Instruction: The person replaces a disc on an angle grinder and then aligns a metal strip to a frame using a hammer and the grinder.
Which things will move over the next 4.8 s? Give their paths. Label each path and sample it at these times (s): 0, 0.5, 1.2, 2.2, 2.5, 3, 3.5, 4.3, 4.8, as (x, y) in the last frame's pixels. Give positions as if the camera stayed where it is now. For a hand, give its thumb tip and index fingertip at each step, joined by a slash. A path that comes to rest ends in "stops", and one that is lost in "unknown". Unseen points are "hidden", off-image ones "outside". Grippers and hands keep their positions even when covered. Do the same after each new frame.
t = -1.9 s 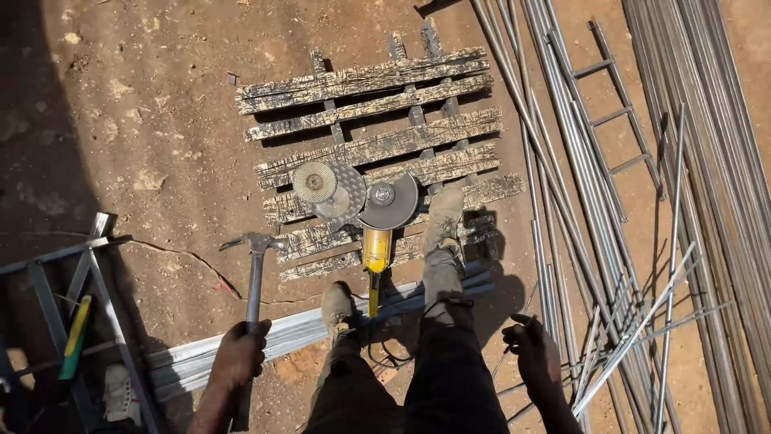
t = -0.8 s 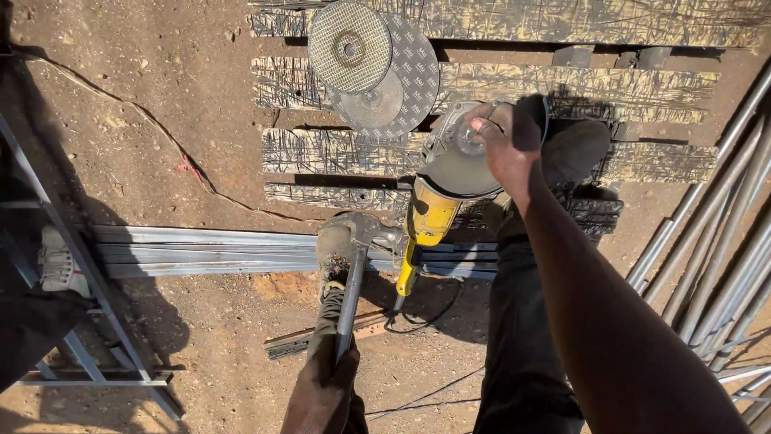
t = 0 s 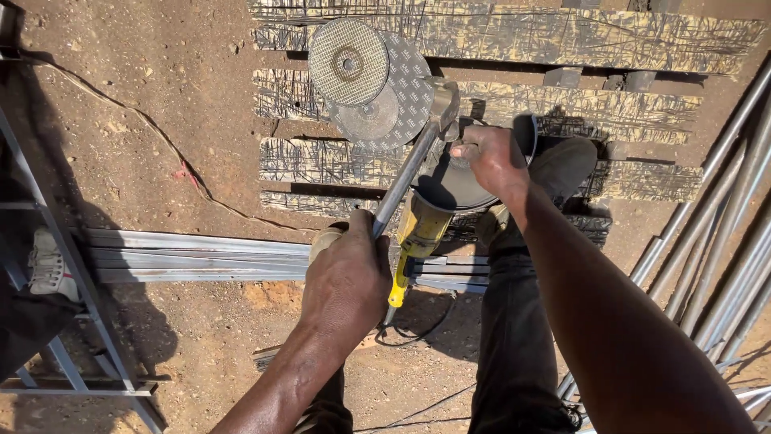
claw hammer with metal handle: (410, 166) (301, 160) (324, 168) (337, 171) stops
steel drill bit: (480, 152) (478, 159) (509, 218) (567, 183) (566, 180) (563, 181) (566, 178) (565, 180) (583, 166)
left hand: (379, 238)/(372, 236) (317, 213)/(309, 212) (372, 186)/(369, 167) (468, 166)/(477, 140) (467, 156)/(475, 135) (477, 148)/(468, 132) (472, 152)/(460, 132) (456, 109)/(455, 105) (435, 77)/(448, 77)
right hand: (455, 145)/(448, 143) (478, 144)/(466, 150) (511, 197)/(513, 187) (593, 166)/(575, 156) (591, 161)/(572, 152) (587, 162)/(565, 154) (594, 160)/(567, 152) (588, 161)/(563, 154) (591, 159)/(573, 144)

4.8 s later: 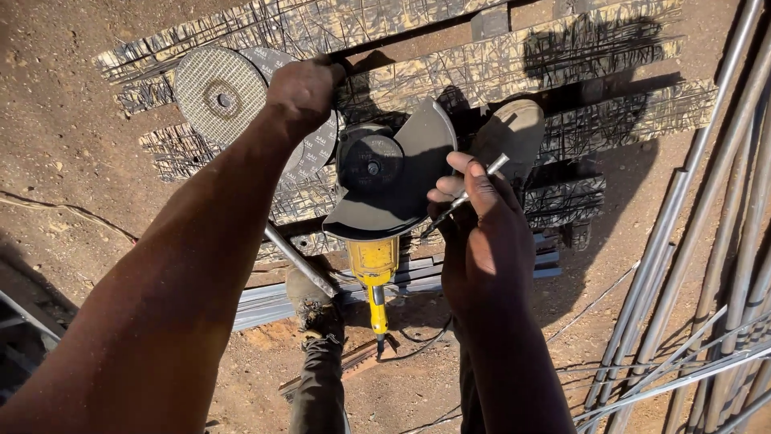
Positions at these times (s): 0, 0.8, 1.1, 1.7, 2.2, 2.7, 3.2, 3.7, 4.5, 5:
steel drill bit: (465, 195) (496, 179) (474, 208) (489, 217) (489, 218) (535, 186) (526, 232) (518, 231) (472, 193) (517, 192)
large black SALI cutting disc: (289, 121) (332, 62) outside (372, 158) (372, 155) (408, 142) (519, 102) (500, 108) (358, 146) (360, 164)
small worn cutting disc: (371, 164) (371, 164) (371, 164) hidden hidden hidden (374, 160) (362, 194) (237, 210) (262, 214)
left hand: (319, 85)/(340, 77) outside/(312, 3) outside/(201, 3) (297, 178)/(297, 179) (302, 174)/(295, 177) (293, 154)/(293, 146) (342, 149)/(345, 139) (337, 185)/(339, 182) (236, 199)/(246, 191) (293, 198)/(279, 212)
right hand: (469, 187)/(448, 164) (460, 185)/(458, 155) (510, 163)/(477, 142) (514, 176)/(494, 153) (514, 179)/(492, 155) (520, 172)/(516, 167) (581, 187)/(564, 179) (570, 181)/(550, 180) (453, 173)/(466, 170) (496, 184)/(490, 162)

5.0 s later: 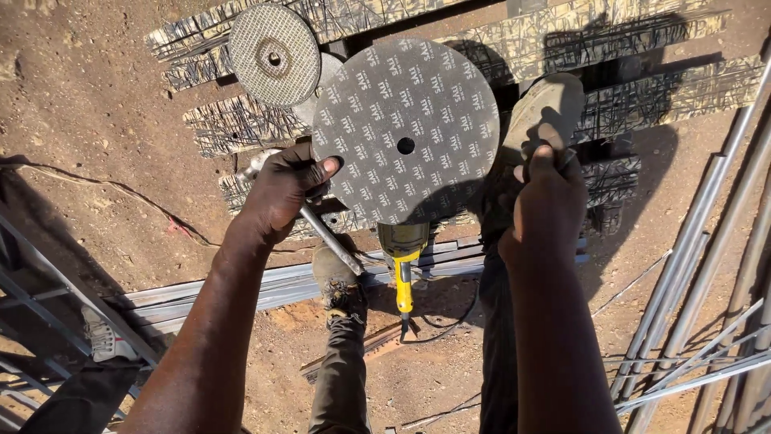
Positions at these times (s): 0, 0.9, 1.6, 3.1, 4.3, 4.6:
steel drill bit: (563, 159) (530, 192) (536, 183) (527, 180) (525, 174) (521, 172)
large black SALI cutting disc: (406, 135) (411, 132) (416, 132) (416, 113) stops
small worn cutting disc: (313, 181) hidden (253, 273) stops
left hand: (345, 164)/(331, 177) (363, 152)/(348, 164) (346, 157)/(345, 122) (422, 161)/(431, 155) (418, 156)/(429, 141) (430, 158)/(430, 159)
right hand: (542, 151)/(535, 132) (559, 142)/(548, 126) (565, 136)/(545, 112) (550, 134)/(526, 113) (547, 129)/(520, 107) (543, 128)/(518, 107)

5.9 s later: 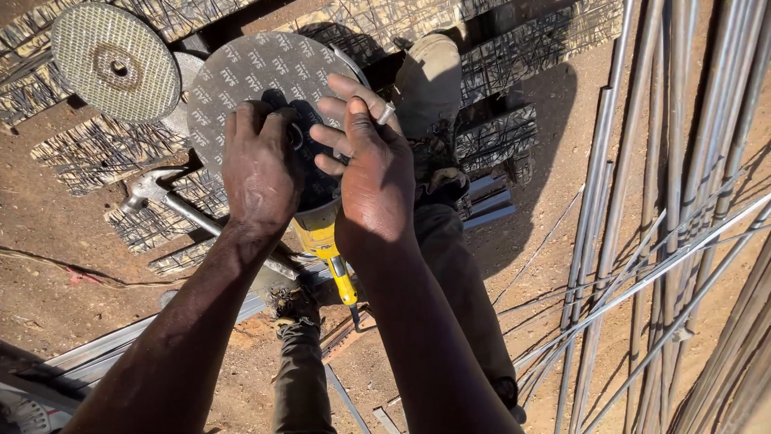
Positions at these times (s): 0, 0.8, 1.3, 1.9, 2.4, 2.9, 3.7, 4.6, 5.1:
steel drill bit: (383, 117) (379, 115) (375, 113) (378, 110) (377, 108) (374, 110) (419, 116) (400, 136) (391, 139)
round metal lock nut: (293, 135) hidden hidden hidden hidden hidden (298, 113) (286, 125) (286, 125)
left hand: (282, 139)/(289, 109) (308, 131)/(295, 106) (309, 127)/(295, 111) (313, 130)/(300, 111) (306, 136)/(302, 114) (322, 139)/(312, 120) (327, 163)/(327, 137) (350, 171)/(345, 133) (334, 163)/(320, 126)
right hand: (361, 99)/(333, 82) (359, 103)/(333, 81) (355, 102)/(328, 81) (357, 96)/(332, 78) (356, 98)/(330, 78) (353, 100)/(327, 77) (406, 90)/(387, 72) (415, 87)/(395, 69) (406, 90)/(382, 71)

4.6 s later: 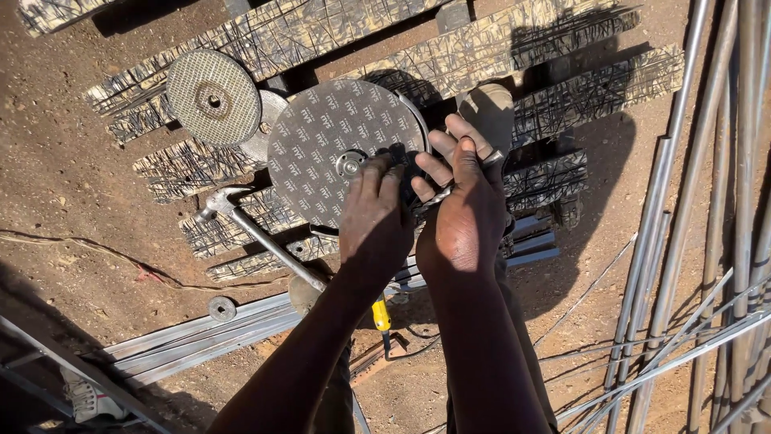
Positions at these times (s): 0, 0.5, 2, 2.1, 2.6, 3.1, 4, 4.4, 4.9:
yellow angle grinder: (376, 295) (376, 295) (376, 295) (376, 295) (376, 295) (355, 269) (347, 313) (376, 289) (393, 270)
steel drill bit: (455, 184) (446, 187) (440, 190) (443, 194) (446, 194) (519, 208) (482, 265) (468, 287) (458, 224)
large black SALI cutting disc: (346, 151) (346, 151) (346, 151) (346, 151) (346, 151) (353, 165) (419, 263) (430, 244) (432, 264)
left hand: (402, 209)/(401, 175) (388, 200)/(379, 166) (413, 201)/(402, 166) (394, 191)/(381, 155) (366, 187)/(345, 149) (319, 162)/(311, 164) (431, 339)/(429, 312) (422, 285)/(372, 262) (430, 273)/(386, 259)
right hand: (474, 144)/(455, 126) (465, 146)/(443, 127) (456, 149)/(436, 131) (455, 149)/(435, 131) (459, 149)/(438, 130) (526, 162)/(514, 140) (433, 266)/(437, 236) (451, 263)/(456, 239) (440, 197)/(454, 161)

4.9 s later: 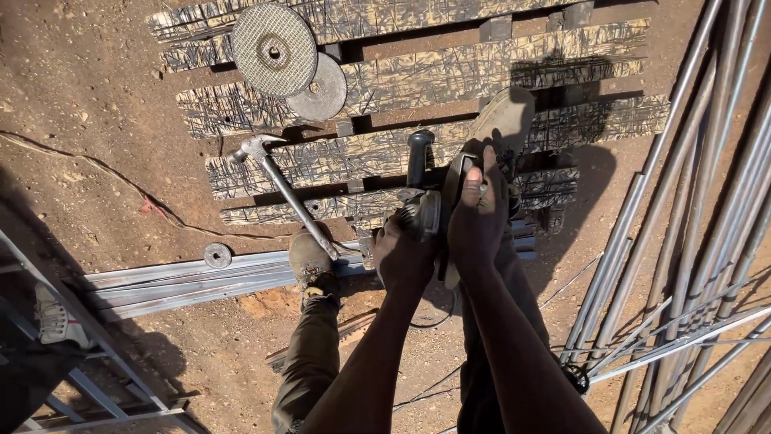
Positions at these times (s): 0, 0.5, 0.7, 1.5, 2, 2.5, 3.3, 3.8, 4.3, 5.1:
yellow angle grinder: (425, 217) (415, 217) (415, 217) (413, 216) (411, 217) (415, 222) (426, 218) (378, 241) (379, 262) (379, 247)
steel drill bit: (483, 189) (462, 177) (460, 199) (457, 209) (458, 214) (465, 206) hidden hidden (421, 147) (225, 142)
large black SALI cutting disc: (458, 217) (438, 249) (434, 216) (448, 190) (444, 191) (446, 207) (457, 218) (403, 219) (355, 219) (362, 180)
left hand: (440, 236)/(402, 221) (426, 240)/(390, 221) (426, 237)/(393, 221) (426, 225)/(398, 218) (418, 222)/(404, 213) (437, 228)/(399, 218) (431, 241)/(430, 185) (358, 241)/(360, 230) (367, 330)/(365, 303) (343, 247)/(347, 246)
right hand: (476, 164)/(489, 140) (453, 159)/(466, 136) (455, 189)/(470, 158) (448, 203)/(454, 196) (447, 206)/(451, 197) (455, 203)/(459, 203) (450, 216)/(463, 211) (414, 260)/(419, 237) (399, 173)/(395, 168) (463, 213)/(449, 209)

